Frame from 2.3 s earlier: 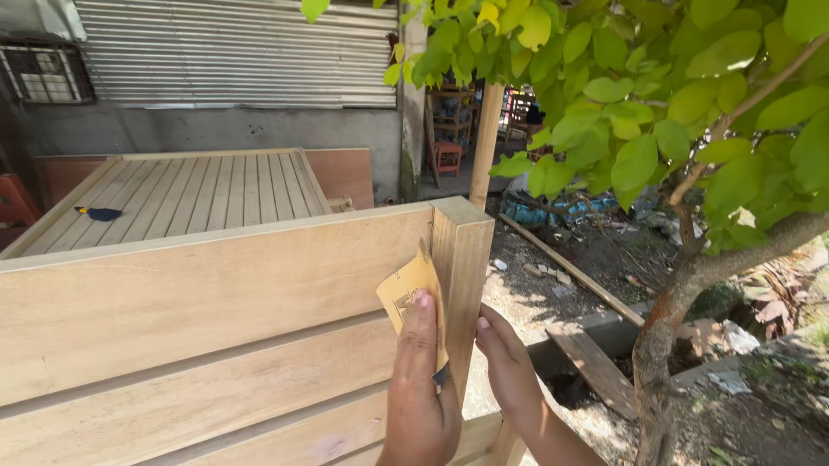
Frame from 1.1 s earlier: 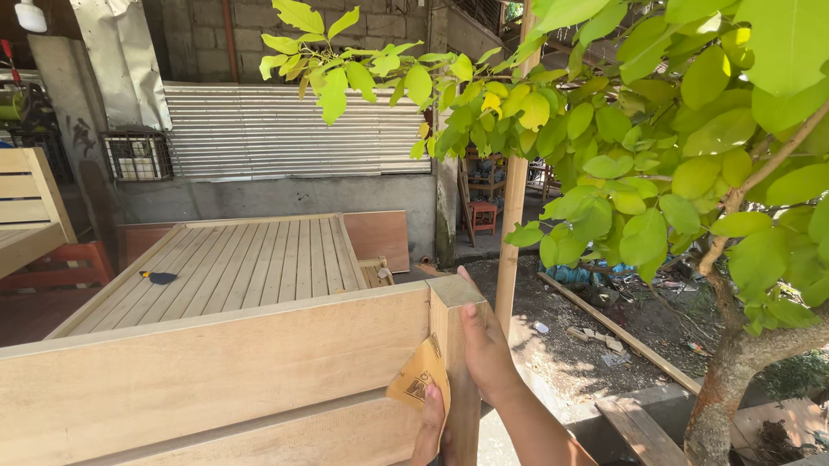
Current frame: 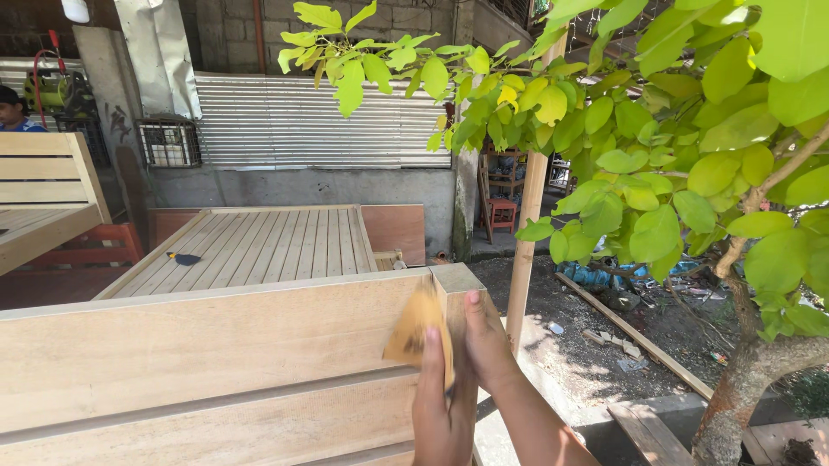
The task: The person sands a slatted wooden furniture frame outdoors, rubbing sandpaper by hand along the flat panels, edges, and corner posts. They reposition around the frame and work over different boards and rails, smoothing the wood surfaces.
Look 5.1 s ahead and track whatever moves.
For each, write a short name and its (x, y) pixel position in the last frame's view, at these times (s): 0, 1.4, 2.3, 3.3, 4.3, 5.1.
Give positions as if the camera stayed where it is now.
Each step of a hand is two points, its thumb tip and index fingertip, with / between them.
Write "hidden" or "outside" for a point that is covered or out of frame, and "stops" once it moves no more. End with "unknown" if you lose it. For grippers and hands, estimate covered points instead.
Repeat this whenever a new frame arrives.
tan-backed black sandpaper sheet: (420, 334) (433, 259) (439, 246) (422, 268) stops
left hand: (457, 360)/(431, 317) (491, 277)/(470, 270) (477, 282)/(464, 284) (445, 324)/(446, 288) (446, 324)/(447, 278) (443, 311)/(441, 275)
right hand: (475, 287)/(449, 285) (489, 272)/(456, 260) (481, 273)/(451, 267) (484, 284)/(447, 279) (495, 281)/(452, 279) (497, 280)/(454, 280)

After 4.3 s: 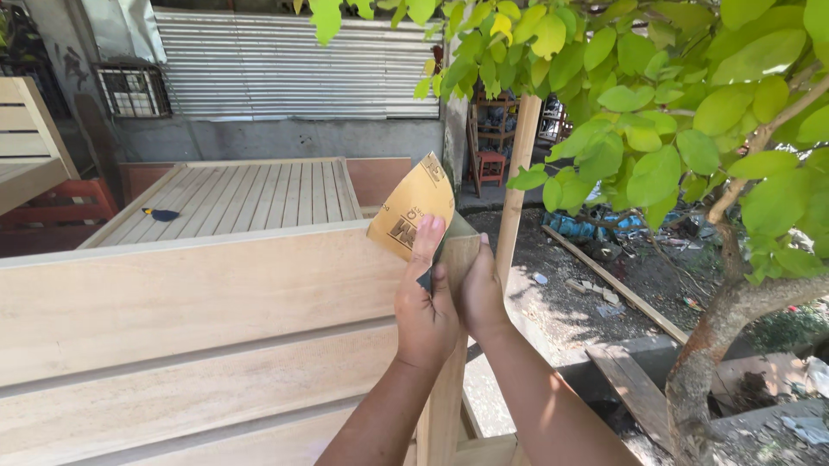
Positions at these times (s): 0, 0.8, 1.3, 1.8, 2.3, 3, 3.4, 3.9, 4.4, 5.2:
tan-backed black sandpaper sheet: (414, 214) (410, 214) (414, 203) (413, 207) (438, 207) (423, 190) (432, 190) stops
left hand: (435, 275)/(437, 228) (432, 262)/(430, 225) (438, 257)/(436, 217) (445, 256)/(450, 202) (491, 228)/(484, 215) (481, 201)/(460, 211) (472, 216)/(464, 224) (477, 215)/(466, 224) (475, 224)/(470, 233) (471, 240)/(462, 238)
right hand: (485, 232)/(441, 231) (488, 231)/(443, 232) (485, 235)/(442, 235) (479, 235)/(445, 227) (473, 241)/(441, 233) (450, 245)/(435, 238) (452, 247)/(441, 236) (456, 248)/(445, 240) (458, 243)/(439, 235) (461, 252)/(440, 243)

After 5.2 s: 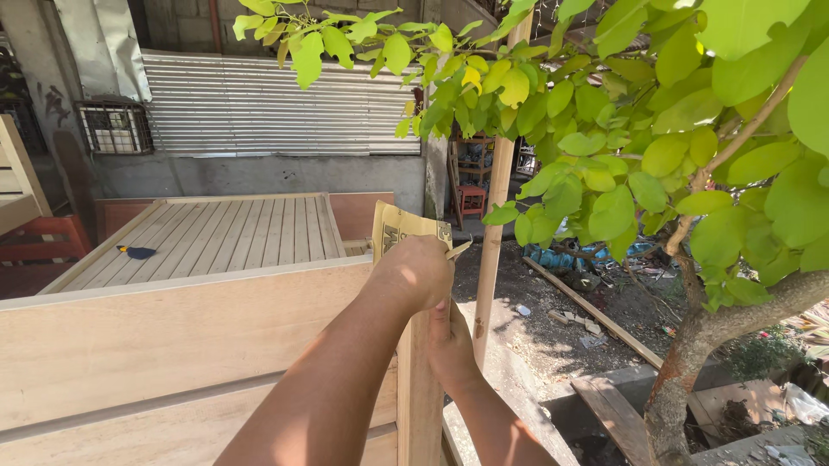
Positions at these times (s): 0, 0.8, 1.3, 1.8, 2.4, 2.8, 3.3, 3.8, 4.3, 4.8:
tan-backed black sandpaper sheet: (409, 232) (403, 227) (392, 231) (394, 255) (426, 254) (423, 253) (440, 372) (414, 412) (447, 297) (444, 359)
left hand: (447, 275)/(439, 274) (442, 251)/(434, 261) (438, 245)/(422, 264) (428, 293)/(436, 261) (431, 304)/(464, 257) (435, 292)/(460, 240) (435, 418)/(465, 375) (357, 350)/(388, 299) (384, 281)/(359, 266) (389, 281)/(360, 265)
right hand: (437, 287)/(418, 278) (431, 289)/(419, 280) (442, 288)/(418, 293) (443, 289)/(416, 279) (444, 290)/(416, 281) (484, 292)/(437, 280) (497, 333)/(486, 322) (427, 370)/(480, 345) (460, 266)/(504, 236) (477, 326)/(506, 295)

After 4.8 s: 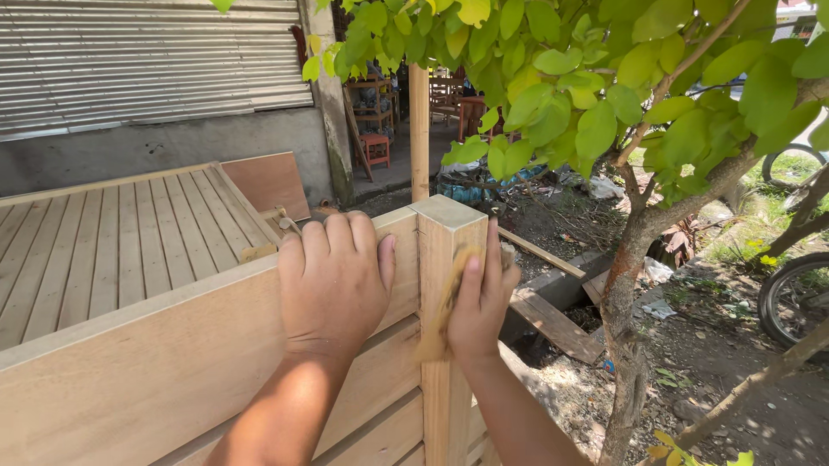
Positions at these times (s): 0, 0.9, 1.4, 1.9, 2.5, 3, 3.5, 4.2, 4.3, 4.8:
tan-backed black sandpaper sheet: (448, 304) (452, 342) (456, 261) (464, 330) (444, 213) (435, 290) (428, 318) (415, 277) (413, 244) (417, 277)
left hand: (390, 237)/(351, 225) (390, 238)/(351, 224) (391, 237)/(352, 221) (384, 243)/(350, 215) (444, 283)/(404, 234) (422, 270)/(384, 233) (416, 268)/(378, 233) (413, 269)/(372, 237) (412, 269)/(371, 236) (411, 277)/(373, 240)
right hand: (477, 264)/(495, 228) (479, 297)/(480, 264) (483, 221)/(491, 185) (428, 345)/(474, 306) (468, 222)/(425, 228) (433, 284)/(402, 289) (422, 306)/(394, 314) (434, 301)/(386, 300) (432, 276)/(383, 277) (434, 296)/(387, 299)

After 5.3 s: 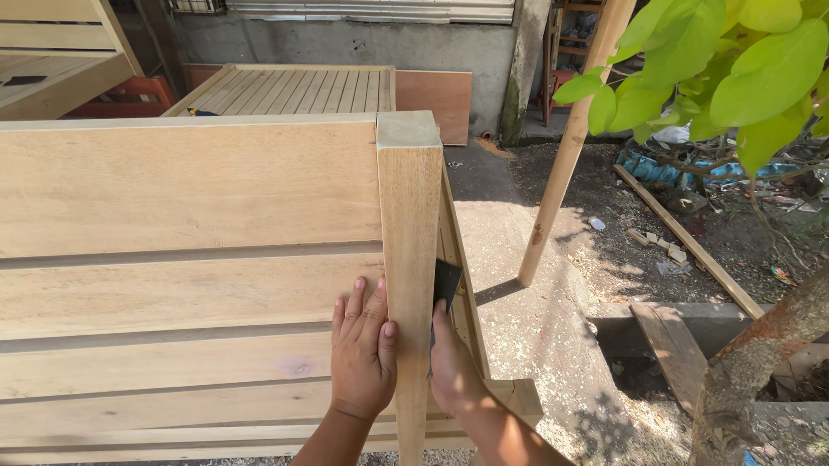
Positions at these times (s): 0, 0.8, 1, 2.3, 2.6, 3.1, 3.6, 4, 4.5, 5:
tan-backed black sandpaper sheet: (443, 290) (434, 328) (428, 283) (431, 313) (418, 281) (418, 298) (420, 351) (421, 346) (427, 361) (431, 392)
left hand: (387, 320)/(384, 282) (374, 323)/(376, 290) (385, 320)/(372, 283) (389, 337)/(361, 302) (388, 352)/(368, 321) (385, 355)/(369, 327) (385, 359)/(368, 332) (387, 359)/(372, 332) (392, 358)/(373, 328) (402, 381)/(376, 349)
right hand: (442, 305)/(409, 299) (437, 339)/(426, 331) (438, 298)/(406, 299) (432, 328)/(399, 314) (419, 295)/(379, 306) (423, 320)/(394, 321) (422, 370)/(396, 372) (423, 358)/(390, 369) (426, 375)/(400, 383) (429, 410)/(407, 404)

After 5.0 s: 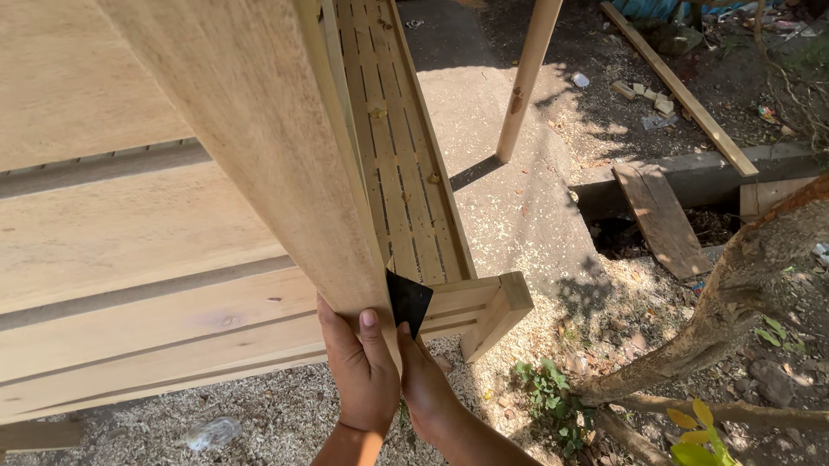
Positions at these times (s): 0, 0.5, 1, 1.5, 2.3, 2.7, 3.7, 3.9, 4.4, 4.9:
tan-backed black sandpaper sheet: (408, 303) (405, 311) (405, 306) (404, 304) (409, 284) (392, 228) (371, 123) (376, 130) (364, 260) (343, 248)
left hand: (364, 311)/(327, 275) (360, 317)/(331, 284) (363, 319)/(328, 286) (360, 322)/(328, 296) (362, 316)/(335, 283) (347, 300)/(307, 232) (398, 270)/(239, 16) (437, 286)/(315, 100) (365, 315)/(346, 250) (377, 297)/(356, 233)
right hand: (407, 324)/(384, 317) (402, 327)/(385, 319) (405, 321)/(387, 319) (400, 311)/(379, 313) (407, 301)/(367, 301) (435, 177)/(400, 104) (415, 84)/(388, 67) (424, 98)/(407, 70) (433, 208)/(434, 155) (430, 154)/(421, 116)

